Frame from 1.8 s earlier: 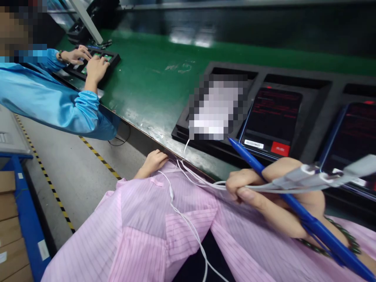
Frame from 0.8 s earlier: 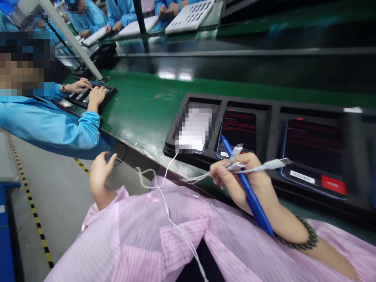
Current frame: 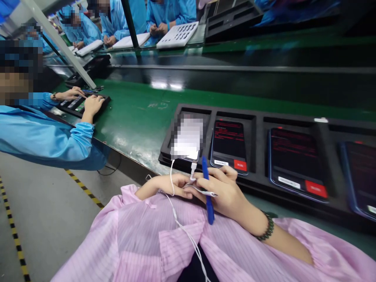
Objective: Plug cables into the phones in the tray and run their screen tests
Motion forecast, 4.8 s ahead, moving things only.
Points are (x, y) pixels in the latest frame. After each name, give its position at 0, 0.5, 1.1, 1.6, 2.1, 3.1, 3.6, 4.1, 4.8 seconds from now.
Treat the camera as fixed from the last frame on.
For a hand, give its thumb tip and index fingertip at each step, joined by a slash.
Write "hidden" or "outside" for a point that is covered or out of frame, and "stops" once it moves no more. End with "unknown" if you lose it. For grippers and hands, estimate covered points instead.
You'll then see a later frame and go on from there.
blue stylus pen: (207, 190) (269, 181) (275, 173) (240, 152) (235, 152) (238, 153) (242, 154) (239, 158) (197, 166)
bundle of white cables: (193, 182) (127, 157) (153, 138) stops
left hand: (193, 200)/(197, 197) (137, 159)/(139, 166) (158, 134)/(158, 146) (159, 138)/(159, 149) stops
right hand: (192, 184)/(196, 186) (212, 160)/(207, 156) (209, 151)/(213, 159) (195, 149)/(199, 157) (193, 149)/(198, 157) (196, 148)/(201, 157) (198, 149)/(204, 159) (198, 145)/(197, 147) (183, 150)/(176, 147)

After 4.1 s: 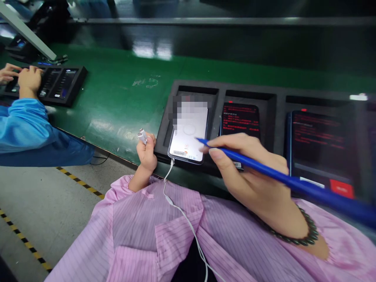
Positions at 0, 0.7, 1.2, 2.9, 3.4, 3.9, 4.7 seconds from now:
blue stylus pen: (276, 175) (202, 173) (240, 199) hidden hidden outside (246, 112)
bundle of white cables: (143, 138) (143, 138) (142, 166) (131, 164) (209, 181) (209, 175) (214, 170)
left hand: (151, 136)/(151, 147) (150, 138)/(151, 147) (158, 154)/(147, 171) (150, 160)/(136, 175) (218, 181)/(213, 192) (224, 174)/(211, 187) (213, 174)/(211, 187)
right hand: (207, 149)/(204, 150) (183, 151)/(174, 147) (209, 167)/(202, 167) unknown

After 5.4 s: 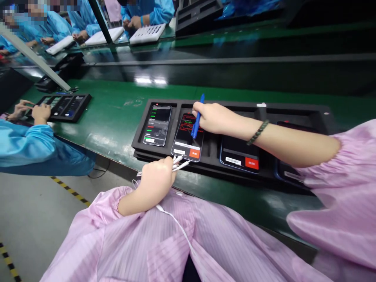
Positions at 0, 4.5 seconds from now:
blue stylus pen: (198, 118) (286, 148)
bundle of white cables: (177, 164) (153, 177)
left hand: (168, 167)/(168, 170) (174, 187)/(161, 180)
right hand: (197, 116)/(192, 118) (361, 166)/(274, 164)

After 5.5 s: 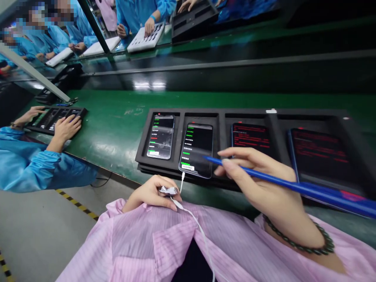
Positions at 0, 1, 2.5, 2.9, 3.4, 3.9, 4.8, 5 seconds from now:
blue stylus pen: (285, 184) (226, 166) (262, 166) (260, 165) (270, 169) (266, 167) (273, 170) (274, 171)
left hand: (180, 216)/(176, 204) (166, 209)/(165, 208) (156, 226)/(163, 216) (156, 223)/(163, 214) (162, 220)/(163, 214) (162, 219)/(163, 212) stops
right hand: (220, 160)/(216, 159) (207, 149)/(200, 150) (207, 159)/(213, 177) (206, 160)/(213, 177) (210, 161)/(216, 179) (210, 160)/(218, 178) (216, 162)/(223, 181) (216, 163)/(224, 184)

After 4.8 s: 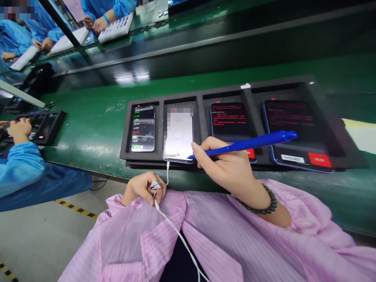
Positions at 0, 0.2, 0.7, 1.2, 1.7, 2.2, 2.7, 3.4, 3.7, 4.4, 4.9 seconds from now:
blue stylus pen: (244, 145) (244, 146) (224, 154) (201, 167) (204, 161) (198, 163) (191, 157) (199, 157) (183, 171) (217, 181) (215, 182)
bundle of white cables: (155, 187) (156, 188) (156, 188) (154, 185) (152, 182) (152, 179) (151, 176) (151, 177) (152, 176) (146, 175) (162, 167)
left hand: (151, 211)/(154, 202) (150, 212)/(154, 203) (146, 217)/(157, 205) (144, 212)/(155, 201) (150, 207)/(153, 198) (149, 203)/(156, 194) (153, 197)/(157, 192) (150, 199)/(155, 192) (148, 202)/(155, 188) (167, 180)/(146, 184) (170, 166)/(165, 175)
right hand: (193, 147)/(203, 164) (192, 148)/(204, 167) (202, 148)/(199, 157) (178, 152)/(177, 149) (178, 154)/(185, 140) (175, 154)/(178, 142) (170, 151)/(176, 138) (174, 146)/(182, 137) (161, 166)/(163, 154) (187, 163)/(187, 160) (189, 164)/(190, 165)

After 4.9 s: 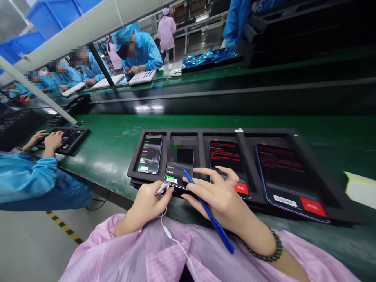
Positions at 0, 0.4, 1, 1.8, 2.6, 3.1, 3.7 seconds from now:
blue stylus pen: (208, 210) (199, 203) (264, 195) (273, 147) (266, 149) (269, 144) (284, 150)
bundle of white cables: (163, 189) (166, 189) (184, 202) (208, 201) (213, 207) (207, 196) (195, 203)
left hand: (170, 189)/(165, 197) (168, 189)/(162, 198) (198, 210)/(187, 221) (223, 200)/(209, 217) (218, 204)/(218, 217) (224, 191)/(215, 207) (204, 201)/(210, 210)
right hand: (186, 189)/(186, 190) (184, 183)/(184, 185) (234, 173)/(247, 167) (242, 145)/(235, 145) (240, 149)/(238, 149) (244, 158)/(239, 147) (254, 162)/(254, 146)

